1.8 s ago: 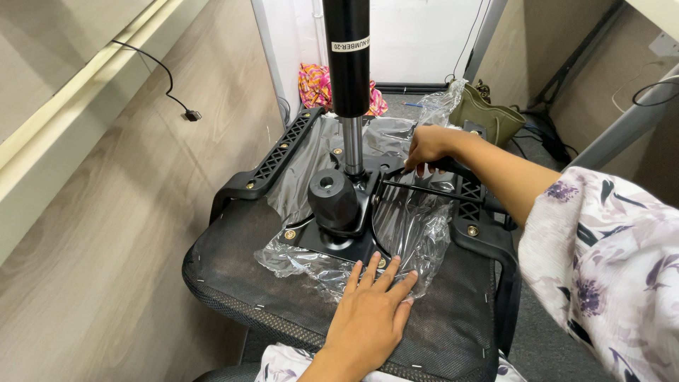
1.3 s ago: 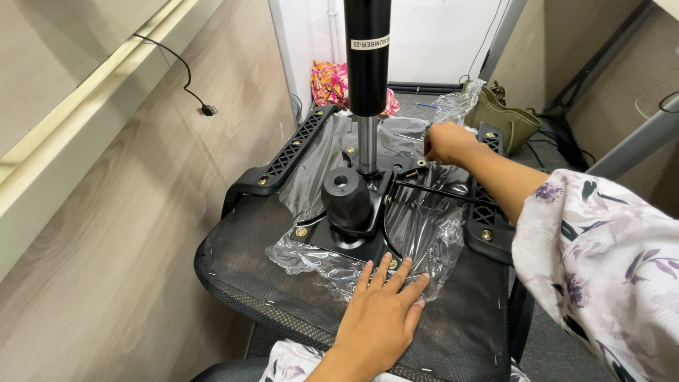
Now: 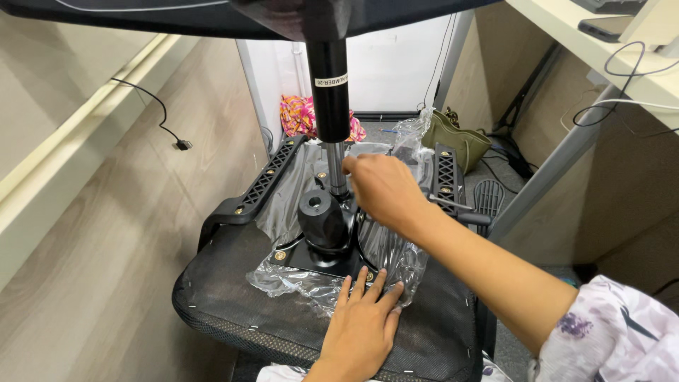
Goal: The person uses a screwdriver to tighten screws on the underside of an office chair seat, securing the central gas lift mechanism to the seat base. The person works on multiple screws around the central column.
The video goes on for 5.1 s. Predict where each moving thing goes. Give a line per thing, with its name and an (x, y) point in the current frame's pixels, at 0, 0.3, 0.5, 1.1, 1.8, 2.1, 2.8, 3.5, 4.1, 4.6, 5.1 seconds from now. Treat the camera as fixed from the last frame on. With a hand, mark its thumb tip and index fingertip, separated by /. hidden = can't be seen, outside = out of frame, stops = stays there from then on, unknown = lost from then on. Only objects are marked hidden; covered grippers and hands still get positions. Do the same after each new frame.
black office chair: (334, 228) (334, 228) (334, 228) (334, 230) (333, 228) (341, 223) (348, 232) (351, 221) (356, 226) stops
black-handled screwdriver: hidden hidden hidden hidden hidden hidden hidden hidden (409, 199) (283, 129) (295, 149)
left hand: (397, 312)/(399, 286) (399, 315)/(402, 288) (399, 318)/(402, 290) (240, 273)/(218, 255) (196, 267)/(187, 291) (212, 273)/(212, 299) (221, 306)/(214, 333) (208, 286)/(199, 303) (223, 284)/(201, 311) (220, 247)/(203, 229) (248, 252)/(222, 230)
right hand: (359, 180)/(357, 176) (375, 221)/(379, 216) (398, 231)/(401, 227) (393, 229)/(409, 213) (391, 222)/(407, 208) (397, 214)/(419, 200) (404, 218)/(418, 203) (408, 213)/(422, 200) (338, 111)/(351, 116) (253, 37)/(264, 39) (271, 108)/(285, 93)

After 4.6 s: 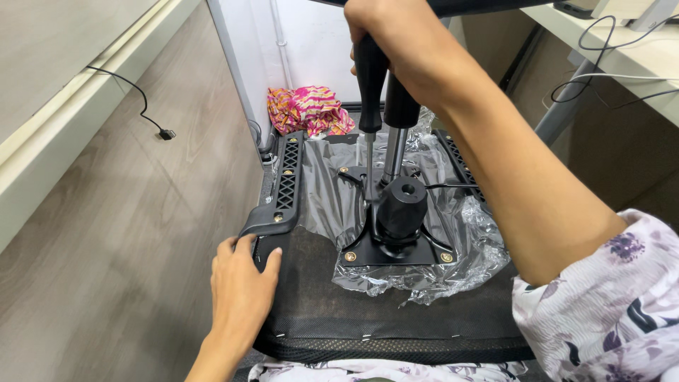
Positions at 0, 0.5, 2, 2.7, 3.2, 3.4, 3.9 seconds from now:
black-handled screwdriver: (370, 119) (350, 140) (343, 127) (344, 124) stops
left hand: (277, 253)/(249, 236) (301, 253)/(264, 235) (302, 256)/(271, 240) stops
right hand: (348, 21)/(353, 24) (325, 99)/(334, 82) (323, 94)/(348, 82) (324, 94)/(350, 84) (332, 91)/(354, 92) (334, 91)/(356, 93) (338, 84)/(348, 83)

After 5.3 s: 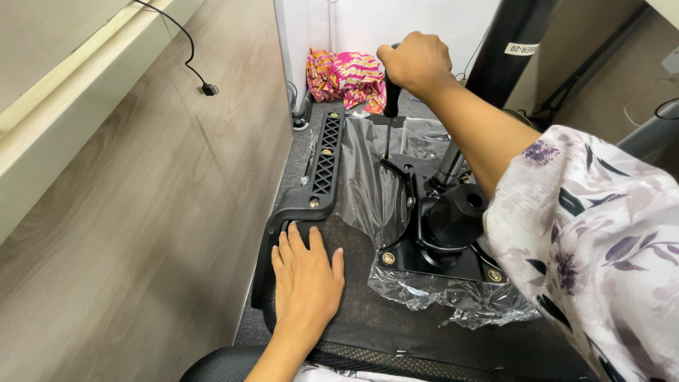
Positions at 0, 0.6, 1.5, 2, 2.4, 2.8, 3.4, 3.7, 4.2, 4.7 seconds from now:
right hand: (385, 52)/(404, 65) (405, 49)/(428, 53) (397, 65)/(421, 74) (395, 75)/(421, 75) (391, 91)/(394, 75) (389, 67)/(423, 69) (377, 81)/(391, 61) (392, 67)/(415, 61) (396, 89)/(384, 73) (374, 60)/(410, 54)

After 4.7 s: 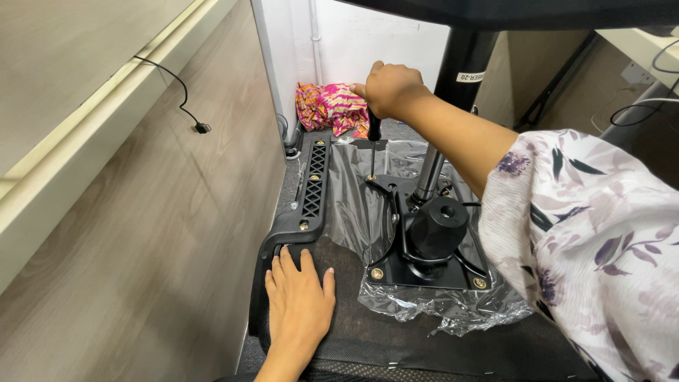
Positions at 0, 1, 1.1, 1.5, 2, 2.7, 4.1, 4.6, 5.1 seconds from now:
black-handled screwdriver: (375, 131) (379, 133) (377, 133) (382, 125) (381, 131) (380, 129) (384, 133) (391, 135) (382, 131)
right hand: (351, 89)/(384, 81) (364, 103)/(391, 94) (362, 106)/(391, 103) (375, 90)/(394, 88) (375, 95)/(392, 101) (365, 98)/(395, 95) (394, 105)/(382, 114) (379, 110)/(393, 102) (386, 121)/(383, 104)

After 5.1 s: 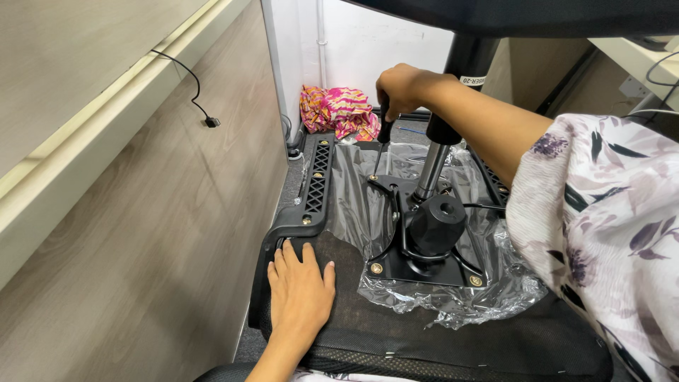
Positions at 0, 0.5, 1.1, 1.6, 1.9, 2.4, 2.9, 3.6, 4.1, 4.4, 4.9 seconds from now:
right hand: (389, 122)/(387, 105) (375, 104)/(400, 104) (373, 103)/(399, 105) (370, 105)/(401, 101) (367, 99)/(393, 92) (381, 110)/(389, 97) (388, 113)/(406, 108) (382, 105)/(397, 93) (376, 99)/(394, 92) (374, 93)/(406, 100) (386, 86)/(403, 92)

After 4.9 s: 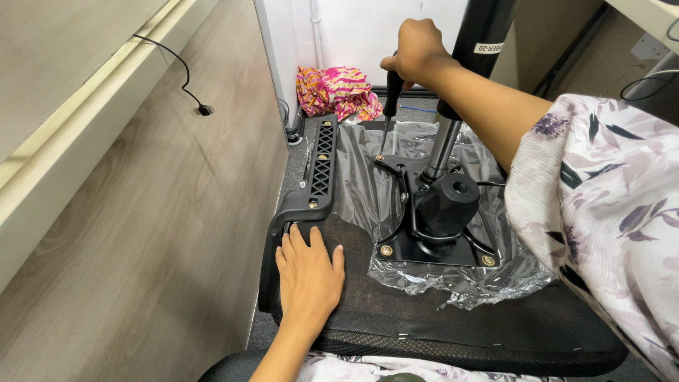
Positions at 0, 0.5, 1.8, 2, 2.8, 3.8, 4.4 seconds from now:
right hand: (386, 62)/(405, 67) (388, 65)/(405, 68) (386, 67)/(406, 68) (381, 63)/(410, 75) (385, 92)/(390, 79) (384, 82)/(394, 71) (382, 80)/(394, 69)

